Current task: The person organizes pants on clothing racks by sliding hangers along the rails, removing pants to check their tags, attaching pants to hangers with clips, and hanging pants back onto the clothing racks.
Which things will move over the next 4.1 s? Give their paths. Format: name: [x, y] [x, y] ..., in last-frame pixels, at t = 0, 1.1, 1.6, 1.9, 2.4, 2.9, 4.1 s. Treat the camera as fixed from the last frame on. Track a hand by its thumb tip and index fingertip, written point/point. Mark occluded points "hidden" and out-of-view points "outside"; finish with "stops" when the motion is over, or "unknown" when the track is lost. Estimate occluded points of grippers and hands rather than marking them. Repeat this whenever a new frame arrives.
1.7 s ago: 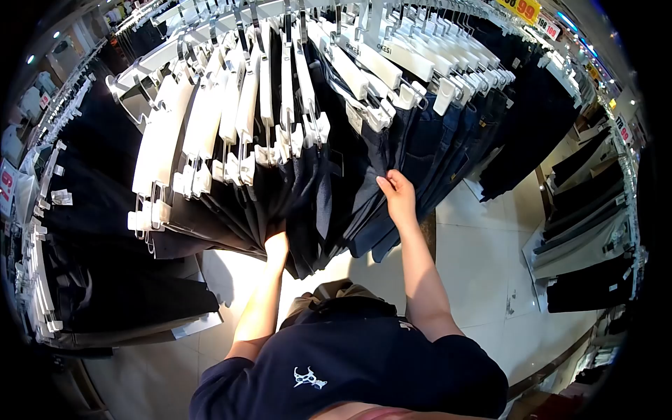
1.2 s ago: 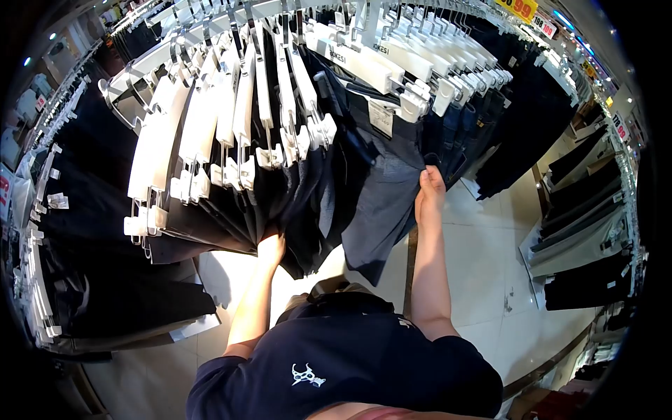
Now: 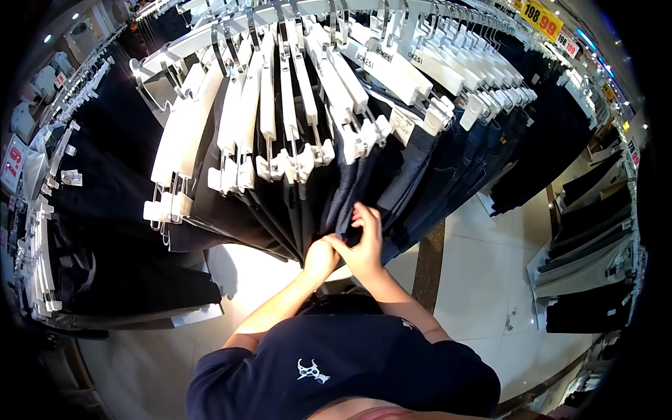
gray-blue jeans: [404, 178] [404, 178] [391, 171] [369, 171] hidden hidden hidden
dark blue jeans: [446, 168] [445, 180] [453, 187] [462, 180] [422, 171] [395, 153] [408, 181]
blue jeans with yellow label and tag: hidden [494, 153] [494, 153] [494, 153] [494, 153] [473, 170] [457, 181]
bunch of dark trousers: [289, 215] [285, 196] [296, 199] stops
left hand: [341, 244]/[341, 238] [348, 245]/[346, 236] [403, 203]/[388, 170] [377, 199]/[354, 167] [391, 188]/[391, 190] [343, 174]/[347, 180] [401, 206]/[399, 206]
right hand: [331, 235]/[355, 207] [440, 203]/[466, 201] [480, 208]/[483, 206] [499, 208]/[497, 207] [393, 214]/[390, 217] [429, 154]/[433, 142] [453, 209]/[444, 210]

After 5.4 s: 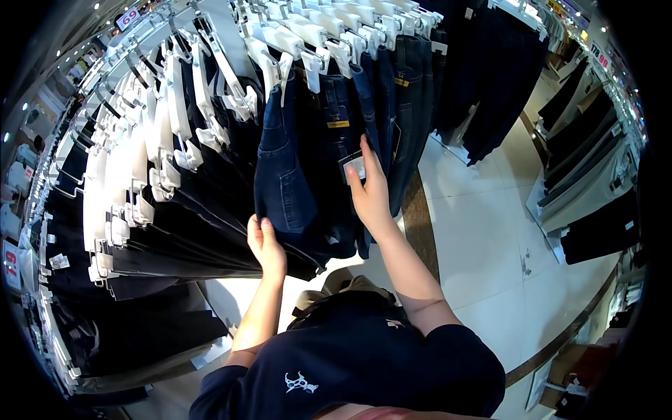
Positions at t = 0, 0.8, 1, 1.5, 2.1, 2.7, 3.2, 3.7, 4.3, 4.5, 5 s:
dark blue jeans: [284, 173] [282, 179] [293, 178] [325, 162] [306, 158] hidden hidden hidden hidden hidden hidden
blue jeans with yellow label and tag: [341, 157] [349, 164] [346, 163] [359, 125] hidden hidden hidden hidden hidden hidden hidden
black dress trousers: [136, 336] [136, 336] [136, 336] [136, 336] [136, 336] [136, 336] [136, 336] [110, 330] [113, 333] [109, 333] [108, 328]
left hand: [264, 218]/[269, 213] [256, 211]/[262, 211] [278, 215]/[280, 210] [363, 239]/[360, 216] [259, 246]/[246, 234] [204, 335]/[208, 332] [143, 376]/[144, 379] [111, 355]/[112, 354] [115, 367]/[115, 369] [113, 368]/[114, 369] [123, 351]/[128, 352]
right hand: [350, 165]/[364, 139] [352, 167]/[375, 174] [348, 168]/[367, 180] [353, 199]/[365, 181] [299, 224]/[299, 203] [236, 323]/[224, 315] [169, 367]/[154, 358] [129, 328]/[128, 325] [116, 314]/[110, 300] [104, 310]/[107, 304] [114, 333]/[102, 313]

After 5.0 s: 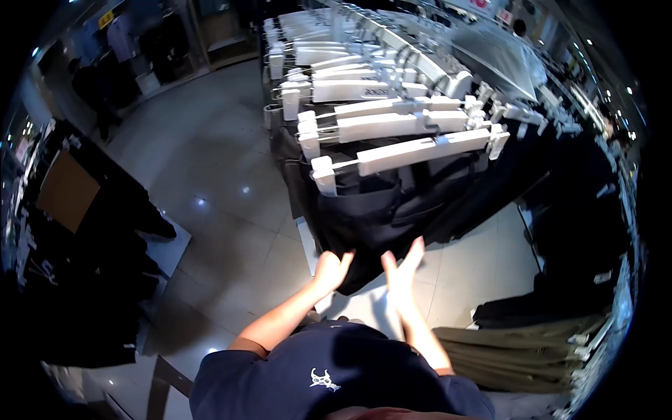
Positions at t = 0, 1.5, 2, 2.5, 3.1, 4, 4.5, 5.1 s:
black dress trousers: [388, 215] [346, 240] hidden hidden hidden hidden hidden hidden
gray trousers: hidden [340, 200] [326, 191] [312, 173] [274, 134] [264, 124] [267, 117] [252, 83]
olive trousers: hidden hidden [279, 99] [279, 99] [279, 99] [279, 99] [279, 99] [304, 110]
bunch of khaki trousers: hidden [309, 139] [299, 123] [298, 112] [257, 66] [257, 66] [257, 66] [264, 73]
left hand: [352, 252]/[347, 248] [273, 168]/[275, 158] [294, 137]/[301, 133] [303, 130]/[308, 128] [259, 139]/[272, 149] [296, 122]/[302, 131] [275, 151]/[279, 155] [289, 136]/[304, 117]
right hand: [386, 255]/[420, 238] [302, 175]/[332, 177] [322, 198]/[327, 197] [292, 204]/[293, 205] [272, 166]/[267, 170] [285, 177]/[290, 176] [275, 152]/[297, 166] [284, 131]/[300, 127]

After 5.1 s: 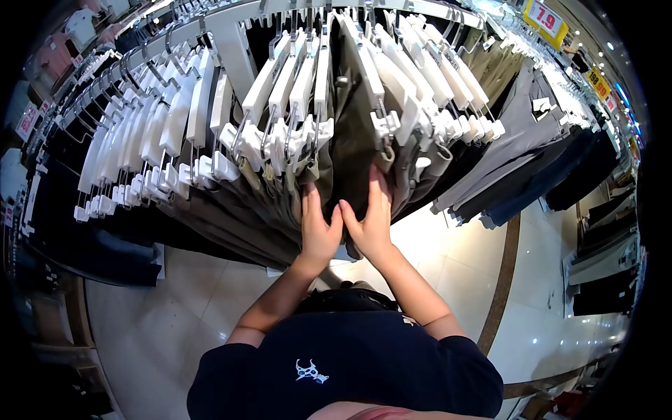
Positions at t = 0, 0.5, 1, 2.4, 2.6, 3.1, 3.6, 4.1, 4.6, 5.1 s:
olive trousers: [359, 152] [367, 157] [383, 175] [389, 181] [386, 174] [388, 173] [389, 195] hidden hidden hidden
bunch of khaki trousers: [284, 194] [273, 190] [308, 183] [304, 183] [304, 181] [315, 194] stops
bunch of black pants: hidden hidden hidden hidden hidden hidden [176, 226] [176, 215] [167, 206] [170, 208]
black pants with tags: hidden hidden hidden hidden hidden hidden hidden hidden [224, 197] [248, 189]
left hand: [337, 206]/[313, 179] [315, 207]/[292, 182] [349, 136]/[340, 129] [382, 133]/[338, 102] [373, 131]/[349, 110] [369, 140]/[360, 147] [297, 274]/[292, 273] [191, 230]/[168, 232] [173, 230]/[171, 229] [185, 228]/[180, 231]
right hand: [345, 203]/[372, 168] [374, 191]/[404, 160] [410, 166]/[413, 163] [443, 168]/[432, 164] [440, 165]/[429, 159] [430, 172]/[426, 182] [346, 267]/[347, 262] [226, 276]/[209, 239] [218, 243]/[234, 215] [211, 219]/[226, 207]

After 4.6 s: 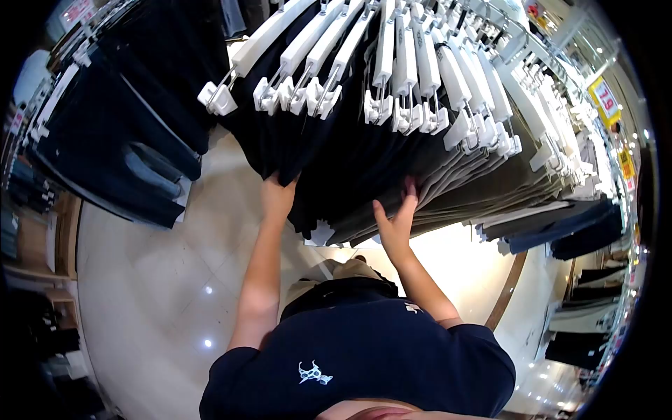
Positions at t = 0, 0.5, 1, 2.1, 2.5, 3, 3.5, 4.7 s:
bunch of black pants: [284, 142] [288, 146] [275, 144] [303, 148] stops
black pants with tags: [404, 157] [390, 155] [399, 174] [417, 157] [411, 159] [414, 173] [413, 169] [419, 173]
left hand: [298, 172]/[286, 171] [311, 174]/[294, 176] [306, 162]/[290, 167] [400, 155]/[359, 108] [378, 141]/[360, 113] [360, 143]/[335, 108] [354, 158]/[373, 194] [361, 131]/[388, 142]
right hand: [376, 202]/[409, 178] [336, 173]/[352, 165] [363, 198]/[378, 184] [402, 184]/[418, 162] [409, 160]/[434, 139] [443, 171]/[446, 166] [444, 173]/[447, 169] [450, 171]/[451, 169]

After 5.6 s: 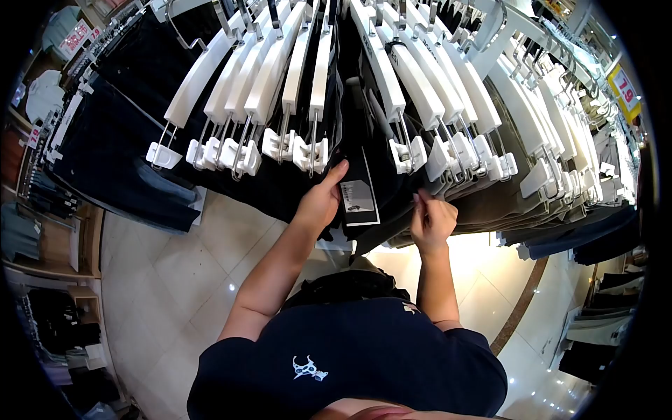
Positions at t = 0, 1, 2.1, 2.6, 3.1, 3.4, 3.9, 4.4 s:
black pants with tags: [386, 199] [385, 189] [392, 182] [387, 193] [399, 190] [367, 193] hidden hidden
left hand: [341, 163]/[338, 150] [378, 135]/[372, 106] [353, 143]/[356, 137] [380, 163]/[378, 127] [390, 179]/[381, 157] [338, 213]/[334, 201] [235, 309]/[242, 307] [203, 244]/[211, 244]
right hand: [417, 195]/[418, 192] [417, 193]/[419, 191] [422, 192]/[422, 189] [415, 191]/[416, 188] [412, 193]/[412, 187] [331, 219]/[351, 196] [288, 248]/[295, 246] [289, 172]/[310, 176]

